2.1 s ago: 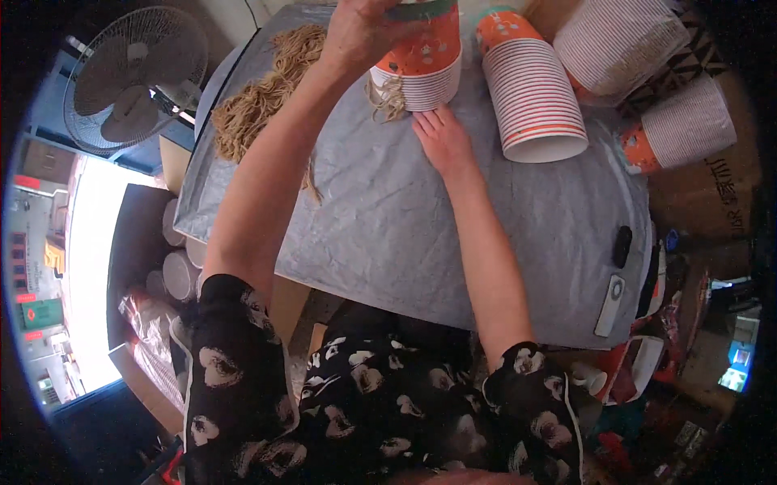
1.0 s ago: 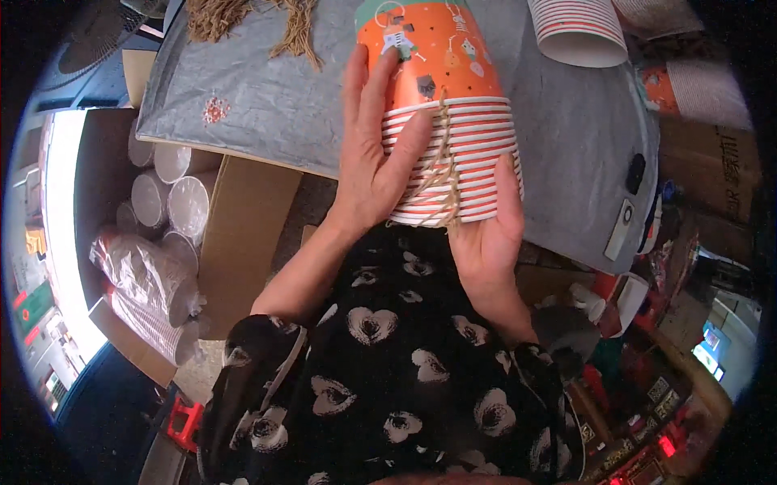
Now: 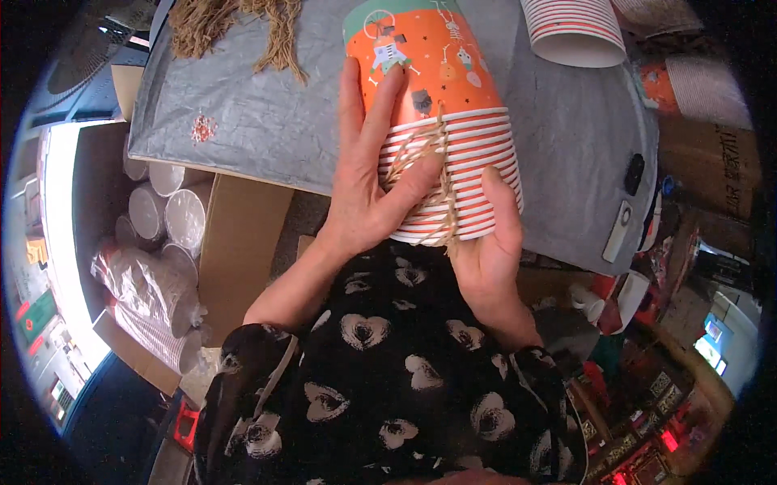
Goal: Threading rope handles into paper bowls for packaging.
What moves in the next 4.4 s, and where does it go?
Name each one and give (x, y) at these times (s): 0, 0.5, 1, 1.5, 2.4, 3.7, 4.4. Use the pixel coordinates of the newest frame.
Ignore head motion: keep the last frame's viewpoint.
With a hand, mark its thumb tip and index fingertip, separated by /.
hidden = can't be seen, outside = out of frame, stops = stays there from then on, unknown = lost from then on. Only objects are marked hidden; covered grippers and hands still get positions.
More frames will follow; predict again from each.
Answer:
stack of orange paper bowls with rope handles: (435, 119) (441, 116) (445, 118) (435, 111) outside outside outside
single orange paper bowl: (578, 46) (578, 46) (578, 46) (578, 46) (578, 46) (584, 65) (582, 86)
left hand: (437, 165)/(397, 74) (434, 161)/(424, 101) (415, 145)/(425, 125) (299, 78)/(312, 56) unknown
right hand: (500, 171)/(472, 139) (498, 173)/(471, 140) (500, 177)/(475, 145) (472, 174)/(459, 143) outside (613, 80)/(619, 78) (614, 98)/(624, 92)

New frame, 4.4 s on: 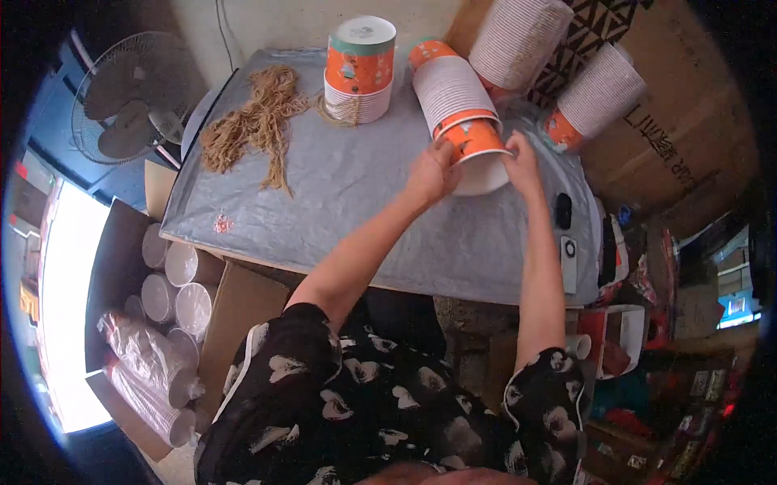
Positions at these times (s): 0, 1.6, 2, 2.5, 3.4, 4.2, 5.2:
single orange paper bowl: (476, 158) (400, 240) (397, 242) (399, 242) (435, 248) (409, 207) (381, 212)
left hand: (454, 165)/(452, 152) (353, 237)/(362, 221) (367, 242)/(372, 231) (374, 227)/(374, 227) (345, 268)/(343, 261) (242, 219)/(239, 217) (337, 185)/(333, 159)
right hand: (505, 154)/(510, 145) (409, 225)/(432, 199) (398, 231)/(427, 200) (399, 231)/(428, 200) (460, 252)/(476, 225) (408, 252)/(453, 219) (387, 261)/(412, 242)

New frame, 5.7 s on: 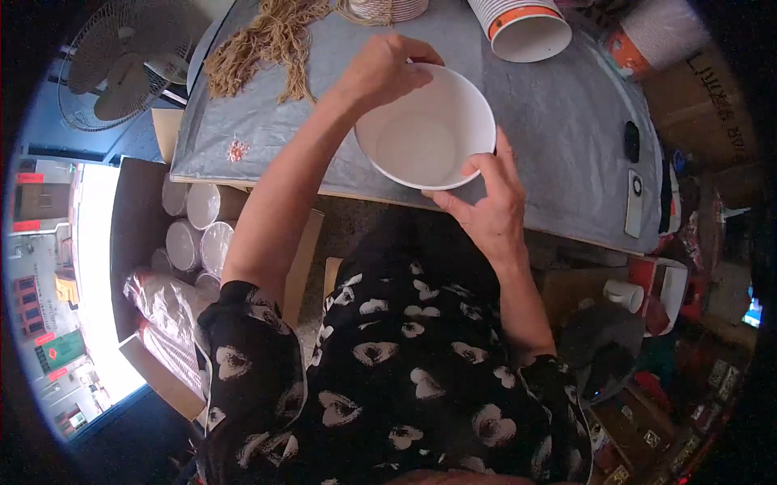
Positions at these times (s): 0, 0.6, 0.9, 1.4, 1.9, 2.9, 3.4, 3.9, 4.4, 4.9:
single orange paper bowl: (425, 129) (423, 129) (421, 131) (423, 134) (423, 133) (447, 97) stops
strand of jute rope: hidden hidden hidden hidden hidden hidden hidden (297, 70) (297, 108) (362, 142)
left hand: (428, 78)/(436, 64) (432, 76)/(434, 63) (429, 77)/(431, 64) (427, 80)/(431, 69) (421, 79)/(415, 75) (228, 143)/(224, 142) (302, 101)/(298, 97) (301, 95)/(300, 100) (305, 146)/(309, 149) (410, 215)/(410, 213)
right hand: (434, 190)/(470, 166) (432, 194)/(466, 167) (435, 193)/(467, 171) (437, 198)/(469, 171) (438, 196)/(470, 174) (471, 148)/(523, 107) (475, 169)/(479, 167) (470, 171)/(474, 168) (470, 171)/(474, 167) (412, 207)/(410, 196)

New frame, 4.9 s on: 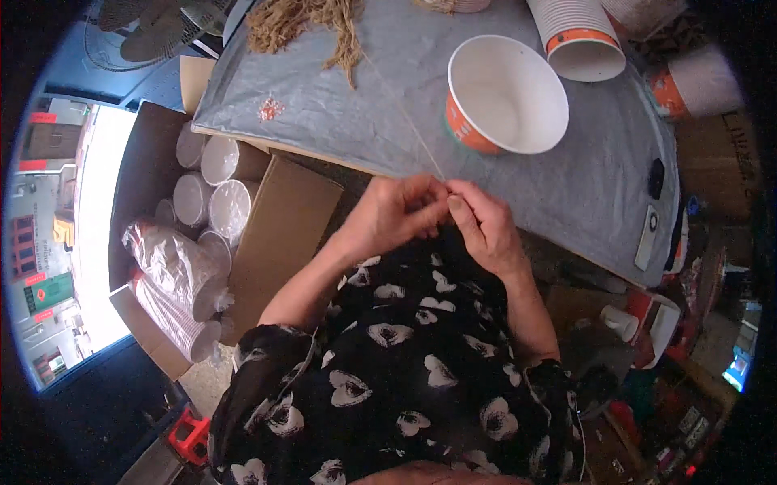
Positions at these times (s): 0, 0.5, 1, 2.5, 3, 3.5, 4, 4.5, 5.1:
single orange paper bowl: (503, 97) (503, 97) (503, 97) (493, 135) stops
strand of jute rope: (410, 124) (431, 145) (430, 143) (501, 187) (499, 189) (500, 190) (499, 190) (492, 191) (498, 188)
left hand: (447, 207)/(445, 205) (421, 167)/(433, 167) (456, 189)/(456, 208) (462, 205)/(479, 191) stops
right hand: (451, 200)/(449, 188) (483, 196)/(486, 199) (480, 206)/(486, 202) (508, 181)/(512, 186) (505, 182)/(510, 186) (508, 185)/(514, 186) (506, 182)/(511, 185) (502, 184)/(508, 188) (506, 180)/(511, 182)

